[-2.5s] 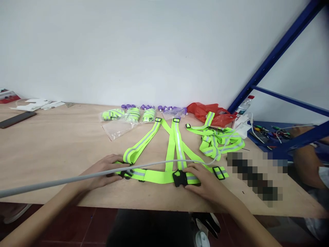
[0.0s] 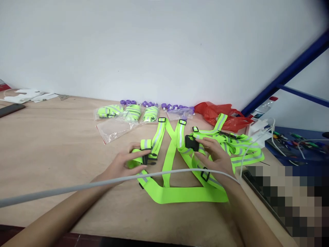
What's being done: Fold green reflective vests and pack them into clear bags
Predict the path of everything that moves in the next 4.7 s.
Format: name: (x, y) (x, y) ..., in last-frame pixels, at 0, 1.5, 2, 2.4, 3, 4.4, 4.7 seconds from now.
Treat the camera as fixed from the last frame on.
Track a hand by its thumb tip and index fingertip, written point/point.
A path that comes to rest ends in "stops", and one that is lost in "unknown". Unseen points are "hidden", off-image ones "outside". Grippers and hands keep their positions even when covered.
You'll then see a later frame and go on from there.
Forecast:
left hand: (145, 165)/(150, 151) (156, 176)/(159, 160) (156, 166)/(155, 152) (157, 169)/(156, 156) (158, 175)/(160, 162) (156, 176)/(157, 161) (157, 175)/(157, 161)
right hand: (194, 152)/(194, 141) (192, 159)/(192, 148) (179, 167)/(179, 155) (181, 167)/(181, 156) (180, 172)/(177, 160) (177, 174)/(175, 162) (176, 175)/(175, 162)

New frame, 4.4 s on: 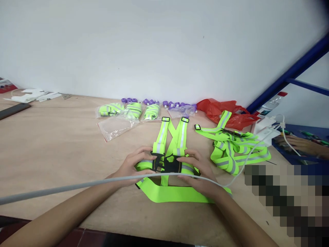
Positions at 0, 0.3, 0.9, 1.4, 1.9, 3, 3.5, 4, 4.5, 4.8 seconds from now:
green reflective strap vest with black buckle: (169, 163) (169, 162) (169, 163) (168, 162) (169, 168) (170, 172) (171, 169) (170, 166) (166, 170) (166, 176)
left hand: (156, 174)/(157, 159) (157, 173)/(156, 159) (158, 177)/(156, 163) (159, 170)/(157, 158) (146, 181)/(147, 147) (129, 210)/(147, 186) (114, 182)/(121, 161) unknown
right hand: (177, 172)/(175, 160) (176, 173)/(175, 160) (177, 174)/(174, 160) (172, 171)/(170, 158) (184, 184)/(180, 163) (216, 193)/(212, 177) (223, 194)/(217, 178) (227, 204)/(213, 183) (228, 208)/(211, 187) (226, 211)/(211, 197)

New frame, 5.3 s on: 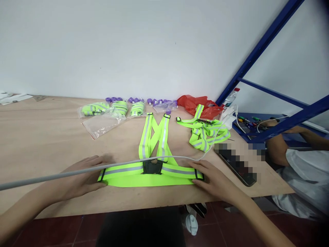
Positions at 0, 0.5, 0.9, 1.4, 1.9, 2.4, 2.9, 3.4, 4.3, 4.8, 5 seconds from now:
left hand: (104, 181)/(115, 164) (99, 171)/(108, 160) (97, 179)/(109, 168) (102, 182)/(116, 172) (132, 186)/(127, 182) (128, 183)/(137, 178) (133, 187)/(137, 183) (149, 196)/(155, 179) (169, 200)/(175, 177) (163, 201)/(174, 179) (165, 200)/(174, 178)
right hand: (194, 178)/(186, 162) (200, 173)/(192, 162) (206, 179)/(194, 174) (199, 184)/(191, 178) (185, 179)/(182, 179) (184, 179)/(177, 175) (187, 183)/(179, 179) (181, 191)/(178, 177) (172, 186)/(171, 171) (156, 159)/(161, 144) (156, 149)/(162, 136)

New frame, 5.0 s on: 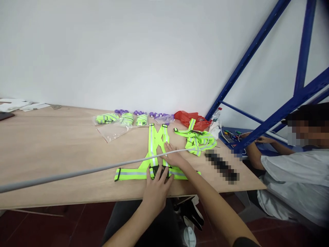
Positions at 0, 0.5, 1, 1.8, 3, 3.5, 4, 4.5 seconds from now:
left hand: (168, 194)/(175, 176) (165, 191)/(174, 176) (163, 193)/(174, 177) (166, 194)/(173, 177) (173, 181)/(174, 176) stops
right hand: (159, 153)/(163, 143) (158, 136)/(163, 131) (159, 133)/(163, 128) (142, 170)/(144, 157) (147, 130)/(151, 126) (149, 130)/(154, 127) (150, 131)/(153, 125) (149, 131)/(151, 125)

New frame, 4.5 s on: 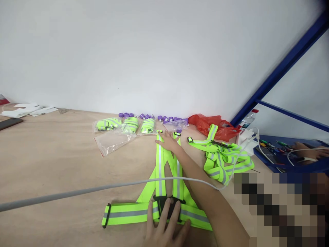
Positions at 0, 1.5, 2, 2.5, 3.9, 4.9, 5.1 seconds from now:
right hand: (155, 140)/(159, 131) (159, 131)/(159, 129) (176, 136)/(174, 133) (178, 135)/(176, 132) (222, 217)/(217, 199) (231, 238)/(219, 213) (228, 237)/(217, 213)

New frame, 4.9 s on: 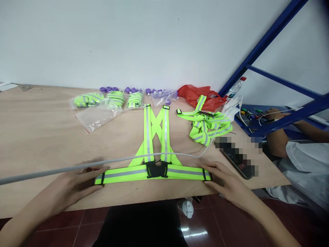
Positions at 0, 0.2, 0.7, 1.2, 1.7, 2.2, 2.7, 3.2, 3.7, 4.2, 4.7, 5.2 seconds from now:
green reflective strap vest with black buckle: (157, 155) (157, 154) (157, 153) (157, 152) (160, 152) (160, 153) (160, 152) (161, 152) (161, 151) (164, 150) (164, 149) (163, 147)
left hand: (100, 184)/(109, 167) (104, 185)/(111, 170) (105, 183)/(111, 168) (134, 181)/(132, 158) (122, 173)/(123, 154) (121, 177)/(119, 157) (117, 182)/(114, 163) (112, 171)/(120, 157) (129, 169)/(128, 153) (157, 162)/(165, 144) (184, 176)/(185, 178) (172, 171)/(177, 168)
right hand: (205, 179)/(198, 166) (203, 179)/(197, 166) (203, 180)/(201, 165) (184, 176)/(188, 158) (197, 171)/(199, 156) (195, 173)/(199, 159) (199, 180)/(201, 164) unknown

